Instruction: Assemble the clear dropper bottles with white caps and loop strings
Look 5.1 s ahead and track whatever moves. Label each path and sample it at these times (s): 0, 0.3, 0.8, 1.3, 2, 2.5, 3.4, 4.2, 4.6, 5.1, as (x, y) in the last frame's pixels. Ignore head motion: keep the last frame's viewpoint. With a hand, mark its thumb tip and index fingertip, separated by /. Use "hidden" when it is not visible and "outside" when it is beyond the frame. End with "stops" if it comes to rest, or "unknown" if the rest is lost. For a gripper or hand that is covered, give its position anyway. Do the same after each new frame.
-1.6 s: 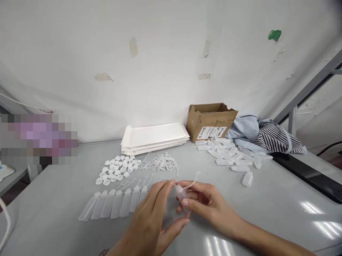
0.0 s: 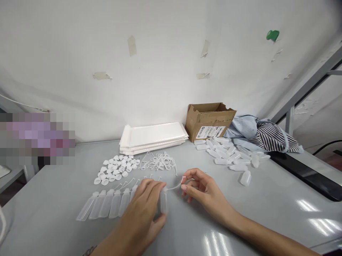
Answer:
clear dropper bottle with loop string: (163, 201) (152, 195) (150, 198) stops
white loop string: hidden hidden hidden hidden hidden hidden (163, 180) (170, 181) (170, 189) (169, 192)
left hand: (157, 208)/(169, 186) (148, 203)/(154, 183) (145, 204)/(155, 186) (144, 206)/(155, 189) (144, 207)/(152, 189) (153, 211)/(152, 185) (161, 191)/(165, 178) (161, 187)/(161, 187) (160, 188)/(161, 190) (164, 194)/(162, 201)
right hand: (182, 184)/(183, 179) (183, 183)/(184, 181) (184, 181)/(186, 182) (184, 180)/(185, 181) (185, 181)/(186, 182) (185, 178)/(186, 180) (176, 208)/(171, 177) (208, 156)/(204, 148) (219, 154)/(214, 152) (208, 159)/(204, 155)

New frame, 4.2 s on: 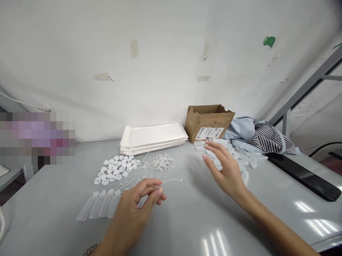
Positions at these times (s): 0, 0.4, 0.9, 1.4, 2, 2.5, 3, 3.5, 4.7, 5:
clear dropper bottle: hidden (217, 158) (210, 159) (178, 191) (179, 197) (180, 197) (179, 201) (180, 204) (159, 197) (157, 198)
white loop string: (170, 181) (170, 189) (169, 192) (156, 187) (154, 197) (166, 209) (174, 229) (194, 190) (170, 185) (168, 186)
left hand: (161, 186)/(162, 187) (161, 187)/(161, 190) (164, 193)/(163, 200) (168, 187)/(164, 190) (171, 190)/(169, 200) (172, 193)/(171, 204) (175, 202)/(178, 201) (177, 218)/(179, 189) (156, 205)/(162, 187) (154, 206)/(161, 188)
right hand: (207, 156)/(203, 149) (218, 155)/(213, 153) (207, 160)/(203, 156) (181, 197)/(175, 189) (181, 205)/(175, 189) (181, 204)/(174, 191) (180, 210)/(172, 195) (184, 202)/(173, 197) (180, 186)/(174, 177) (179, 190)/(172, 179)

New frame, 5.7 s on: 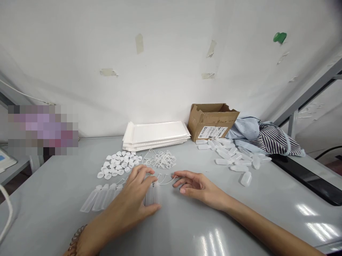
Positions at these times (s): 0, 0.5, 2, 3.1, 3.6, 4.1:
clear dropper bottle: hidden hidden (210, 165) (186, 181) (183, 188) (181, 194)
white loop string: hidden hidden hidden (159, 176) (179, 208) (180, 205)
left hand: (155, 202)/(158, 185) (157, 203)/(157, 184) (147, 171)/(150, 164) (157, 174)/(161, 177) (171, 192)/(175, 196) (173, 193)/(175, 192)
right hand: (179, 191)/(172, 176) (181, 186)/(175, 171) (215, 168)/(214, 170) (193, 186)/(193, 188) (190, 198)/(190, 196) (190, 202)/(187, 202)

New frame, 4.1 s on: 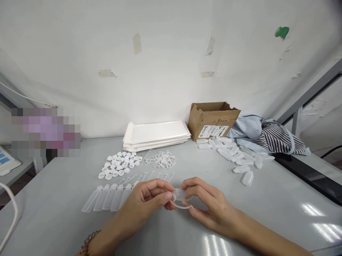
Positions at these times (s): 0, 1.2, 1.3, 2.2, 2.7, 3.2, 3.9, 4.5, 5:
clear dropper bottle: (181, 194) (180, 191) (180, 192) (191, 179) (181, 198) (180, 202) (183, 211) (184, 197) (182, 200)
white loop string: (180, 206) (173, 198) (172, 196) (175, 197) (174, 195) (181, 209) (179, 220) (178, 203) (171, 197)
left hand: (173, 193)/(175, 192) (172, 189)/(173, 192) (170, 188)/(171, 192) (165, 193)/(169, 197) (174, 196)/(175, 193) (177, 205)/(173, 204) (176, 198)/(179, 209) (172, 208)/(181, 217) (170, 190)/(171, 189)
right hand: (190, 203)/(186, 203) (185, 187)/(189, 190) (184, 189)/(188, 191) (193, 176)/(198, 180) (184, 195)/(189, 194) (183, 200)/(187, 195) (183, 204)/(172, 194) (184, 193)/(176, 183) (183, 202)/(173, 191)

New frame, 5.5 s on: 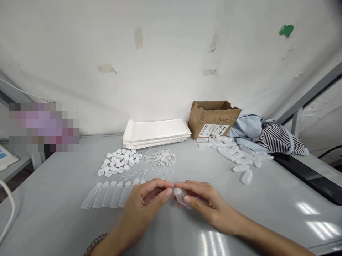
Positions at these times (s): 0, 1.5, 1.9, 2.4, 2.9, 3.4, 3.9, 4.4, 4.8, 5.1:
clear dropper bottle: (182, 198) (185, 201) (183, 200) (170, 193) (167, 192) (170, 190) (170, 190) (168, 192) stops
left hand: (172, 190)/(176, 190) (182, 211)/(182, 184) (180, 208)/(182, 187) (162, 200)/(174, 178) (160, 198)/(173, 176) (161, 199)/(168, 173) (165, 200)/(172, 175) (162, 199)/(172, 176) (159, 200)/(171, 177) (160, 202)/(174, 178)
right hand: (184, 198)/(170, 189) (184, 187)/(179, 185) (181, 187)/(177, 188) (177, 194)/(176, 192) (178, 195)/(173, 190) (195, 172)/(193, 172) (194, 174)/(186, 168) (179, 195)/(170, 179) (179, 198)/(170, 182) (179, 198)/(170, 183)

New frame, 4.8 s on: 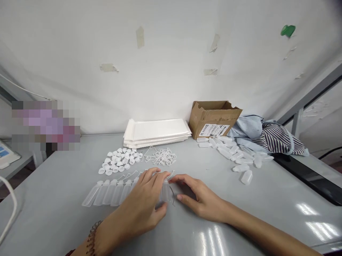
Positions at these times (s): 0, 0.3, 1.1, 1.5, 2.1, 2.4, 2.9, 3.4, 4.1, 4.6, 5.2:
clear dropper bottle: hidden hidden hidden hidden (223, 152) (218, 155) (186, 182) (182, 188) (185, 189) (184, 192) (177, 190)
white loop string: hidden hidden hidden (153, 149) (145, 154) (146, 175) (162, 190) (164, 205) (193, 192) (197, 175) (185, 175)
left hand: (160, 198)/(171, 176) (160, 201)/(174, 177) (145, 150)/(144, 155) (154, 151)/(152, 147) (148, 153)/(146, 157) (153, 164)/(151, 173) (171, 182)/(168, 192) (177, 189)/(173, 205) (172, 190)/(177, 173) (184, 202)/(185, 179) (175, 199)/(178, 179)
right hand: (179, 197)/(170, 181) (179, 197)/(170, 182) (228, 148)/(225, 149) (228, 152)/(222, 148) (231, 156)/(223, 151) (214, 157)/(211, 151) (190, 189)/(183, 179) (188, 198)/(179, 183) (186, 188)/(177, 179) (189, 192)/(178, 183) (189, 172)/(189, 175)

